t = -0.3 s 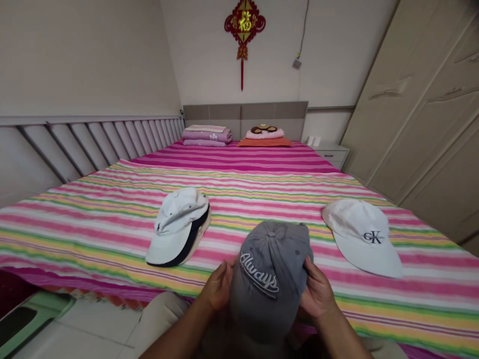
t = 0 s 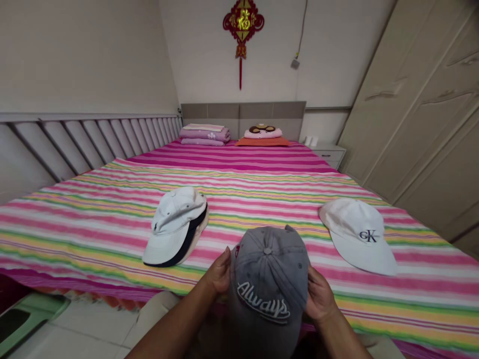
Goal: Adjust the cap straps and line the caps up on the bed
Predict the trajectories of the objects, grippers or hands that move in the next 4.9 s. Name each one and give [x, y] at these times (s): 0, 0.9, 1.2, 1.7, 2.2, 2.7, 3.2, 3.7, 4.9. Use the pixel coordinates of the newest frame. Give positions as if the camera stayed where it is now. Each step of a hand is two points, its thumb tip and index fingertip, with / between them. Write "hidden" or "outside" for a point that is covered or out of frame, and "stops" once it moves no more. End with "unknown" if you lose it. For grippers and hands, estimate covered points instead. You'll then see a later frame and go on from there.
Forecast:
gray "Always" cap: [268, 284] [269, 295] [270, 296] [271, 307] [270, 318] [270, 327] stops
left hand: [231, 247]/[247, 250] [225, 253]/[236, 262] [230, 254]/[239, 261] [232, 259]/[248, 256] [245, 263]/[251, 264] [252, 261]/[257, 266] [257, 266]/[258, 265] [258, 266]/[256, 262] [256, 268]/[254, 263]
right hand: [300, 261]/[292, 264] [313, 265]/[294, 271] [321, 272]/[296, 276] [308, 281]/[284, 270] [312, 277]/[303, 281] [305, 266]/[294, 266] [284, 255]/[281, 258] [268, 260]/[270, 270] [263, 263]/[263, 271]

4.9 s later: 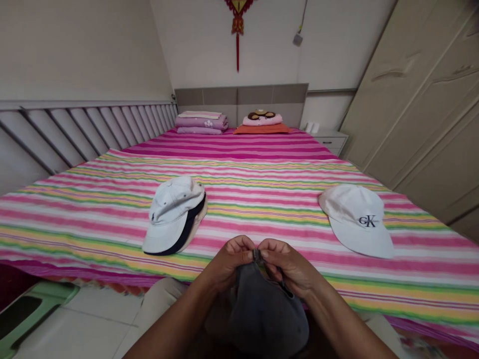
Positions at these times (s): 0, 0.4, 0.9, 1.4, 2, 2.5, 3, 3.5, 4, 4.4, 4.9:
gray "Always" cap: [266, 311] [265, 311] [264, 305] [264, 308] [261, 315] [261, 316] [260, 318] [260, 321] [252, 319] [258, 318] [261, 322]
left hand: [254, 255]/[252, 250] [254, 259]/[252, 253] [249, 248]/[249, 256] [255, 263]/[255, 254] [257, 268]/[259, 262] [259, 270]/[264, 267] [258, 271]/[262, 270] [259, 271]/[260, 269] [259, 262]/[255, 262] [254, 264]/[255, 263] [261, 280]/[256, 265]
right hand: [261, 250]/[261, 257] [262, 255]/[266, 252] [255, 264]/[257, 252] [258, 262]/[267, 257] [267, 245]/[271, 249] [263, 254]/[265, 252] [268, 265]/[272, 264] [262, 266]/[265, 262] [253, 274]/[246, 278] [265, 261]/[258, 257] [263, 264]/[268, 274]

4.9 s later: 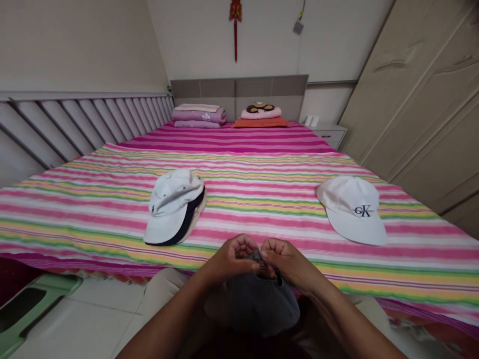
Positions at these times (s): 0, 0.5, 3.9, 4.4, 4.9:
gray "Always" cap: [259, 302] [259, 304] hidden [299, 253] [287, 254]
left hand: [260, 264]/[254, 252] [257, 268]/[254, 263] unknown

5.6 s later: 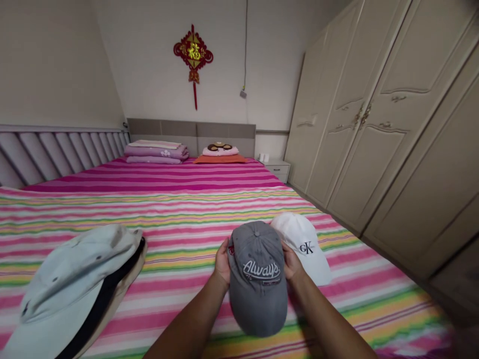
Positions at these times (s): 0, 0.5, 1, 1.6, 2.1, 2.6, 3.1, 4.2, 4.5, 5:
gray "Always" cap: [257, 274] [255, 260] [254, 259] [258, 255] [257, 254] [255, 255] stops
pale blue-white cap with small dark logo: [71, 282] [71, 282] [71, 282] [71, 282] [71, 282] [71, 282] [71, 282] [71, 282] [71, 282] [80, 270]
left hand: [232, 239]/[245, 237] [237, 231]/[246, 234] [237, 231]/[245, 236] [241, 240]/[243, 235] [229, 255]/[225, 251] [186, 327]/[192, 315] [179, 336]/[187, 322] outside outside outside/[0, 334]
right hand: [273, 239]/[265, 239] [269, 229]/[261, 230] [271, 234]/[269, 232] [276, 243]/[275, 240] [272, 297]/[272, 280] [278, 297]/[265, 283] [262, 303]/[265, 298] unknown

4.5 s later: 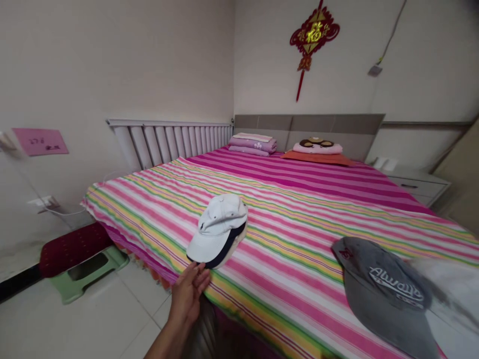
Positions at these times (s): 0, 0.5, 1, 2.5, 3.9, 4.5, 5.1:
pale blue-white cap with small dark logo: [218, 224] [221, 214] [264, 233] [301, 328] outside outside outside
left hand: [198, 268]/[196, 263] [198, 233]/[199, 231] [255, 290]/[254, 268] [266, 268]/[284, 275] [320, 288]/[320, 280] [348, 312]/[352, 304] [351, 313]/[349, 299]

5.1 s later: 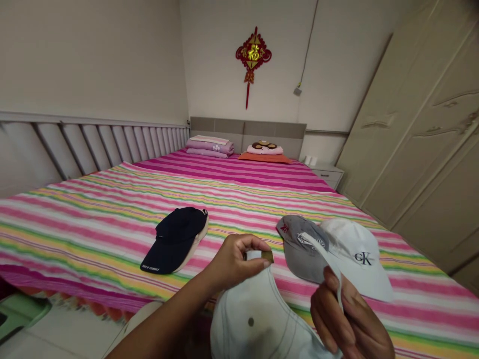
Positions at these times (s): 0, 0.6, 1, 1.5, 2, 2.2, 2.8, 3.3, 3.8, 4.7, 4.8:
pale blue-white cap with small dark logo: [256, 317] [264, 319] [269, 306] [267, 309] [272, 317] [278, 327] [289, 342] [286, 342] [280, 327] [271, 326] [271, 326]
left hand: [271, 261]/[271, 253] [269, 257]/[273, 248] [267, 243]/[269, 227] [268, 256]/[266, 232] [278, 266]/[284, 245] [288, 276]/[300, 254] [300, 288]/[316, 265] [297, 287]/[312, 262] [297, 274]/[298, 262] [295, 288]/[297, 265] [295, 287]/[295, 267]
right hand: [332, 286]/[329, 286] [309, 275]/[305, 291] [300, 246]/[296, 254] [291, 253]/[298, 273] [296, 261]/[298, 275] [301, 265]/[308, 281] [316, 276]/[321, 291] [307, 272]/[311, 289] [306, 265]/[308, 282] [297, 265]/[297, 281] [299, 268]/[297, 280]

